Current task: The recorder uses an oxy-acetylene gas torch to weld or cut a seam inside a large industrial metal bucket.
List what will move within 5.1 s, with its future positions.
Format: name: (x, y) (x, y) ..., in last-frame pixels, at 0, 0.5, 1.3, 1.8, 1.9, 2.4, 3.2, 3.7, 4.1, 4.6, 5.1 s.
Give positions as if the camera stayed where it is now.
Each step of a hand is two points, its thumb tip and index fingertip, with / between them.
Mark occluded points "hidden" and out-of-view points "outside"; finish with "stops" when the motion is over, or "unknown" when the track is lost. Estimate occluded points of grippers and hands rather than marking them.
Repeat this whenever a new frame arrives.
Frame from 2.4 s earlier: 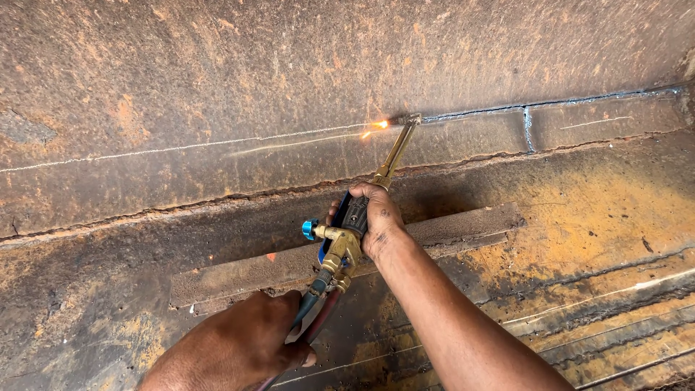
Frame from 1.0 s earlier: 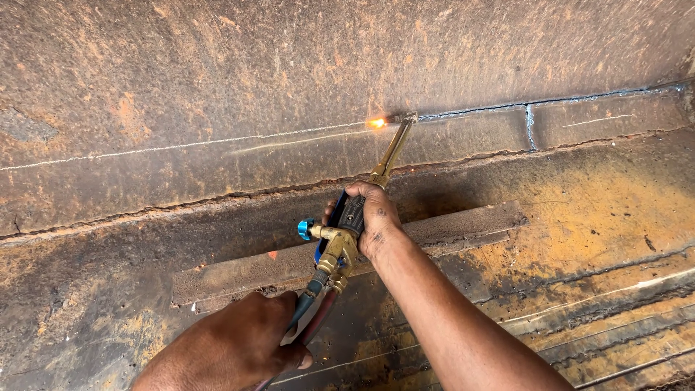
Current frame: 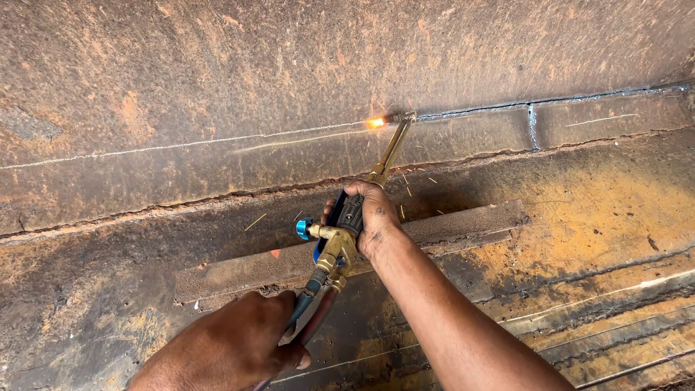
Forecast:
brass gas cutting torch with hoses: (351, 214) (348, 214) (347, 214) (345, 214) (345, 214) (343, 215) (342, 215) (341, 215) (338, 216) stops
left hand: (311, 358)/(285, 332) (308, 359)/(282, 336) (308, 361)/(277, 339) (302, 360)/(272, 341) (301, 360)/(272, 340) (299, 362)/(272, 337) (295, 362)/(272, 335) (293, 364)/(271, 338) (290, 362)/(272, 334) (288, 365)/(265, 343) (286, 365)/(265, 339)
right hand: (349, 189)/(346, 190) (346, 190)/(344, 189) (344, 190)/(342, 192) (343, 191)/(342, 191) (343, 191)/(341, 191) (341, 190)/(339, 192) (340, 191)/(337, 193) (338, 192)/(336, 192) (336, 192)/(335, 192) stops

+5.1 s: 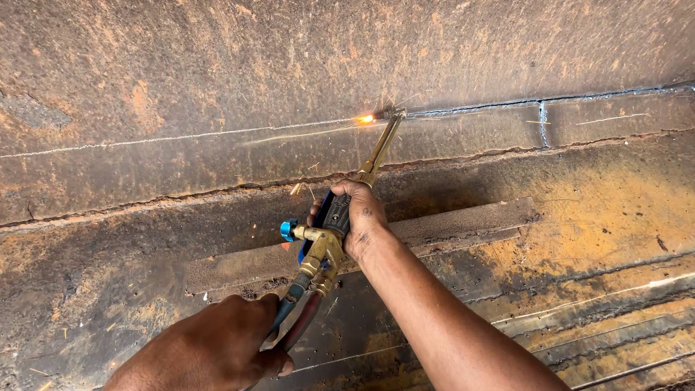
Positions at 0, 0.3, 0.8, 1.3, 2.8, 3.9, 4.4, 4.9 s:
brass gas cutting torch with hoses: (338, 213) (338, 213) (335, 213) (333, 213) (390, 208) (340, 236) (317, 229) (290, 229)
long rusty flat metal strip: (359, 250) (359, 250) (359, 250) (359, 250) (359, 250) (372, 244) (339, 267) (311, 281)
left hand: (288, 360)/(268, 334) (288, 362)/(266, 337) (286, 367)/(258, 343) (283, 368)/(256, 344) unknown
right hand: (335, 190)/(334, 188) (335, 189)/(334, 189) (333, 190)/(332, 188) (331, 190)/(330, 188) (399, 183)/(390, 185) (344, 198)/(336, 207) (314, 195)/(324, 194) (296, 200)/(298, 200)

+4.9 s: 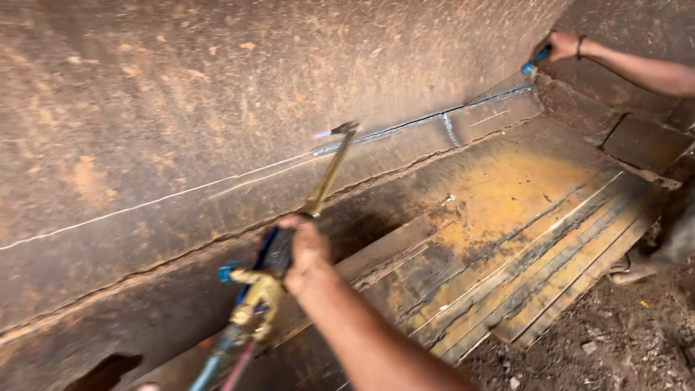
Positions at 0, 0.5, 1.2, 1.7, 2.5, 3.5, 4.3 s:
long rusty flat metal strip: (304, 294) (270, 316) stops

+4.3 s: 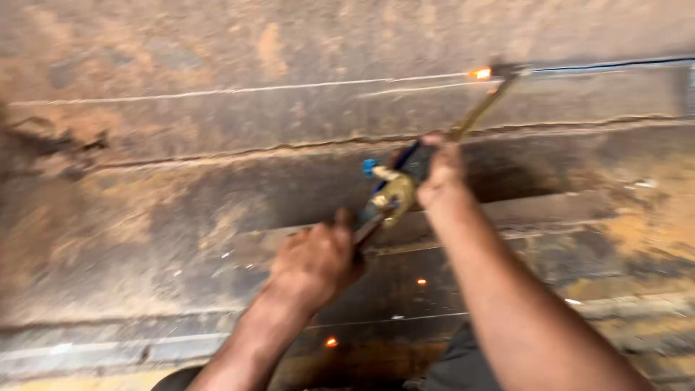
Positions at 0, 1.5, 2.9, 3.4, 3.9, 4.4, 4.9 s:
brass gas cutting torch with hoses: (416, 163) (419, 165) (403, 161) stops
long rusty flat metal strip: (413, 230) (380, 244) (366, 233) stops
left hand: (357, 258)/(337, 214) (285, 246)/(293, 232) (348, 249)/(333, 224) stops
right hand: (423, 143)/(420, 145) (425, 142)/(423, 145) (411, 137)/(409, 140) stops

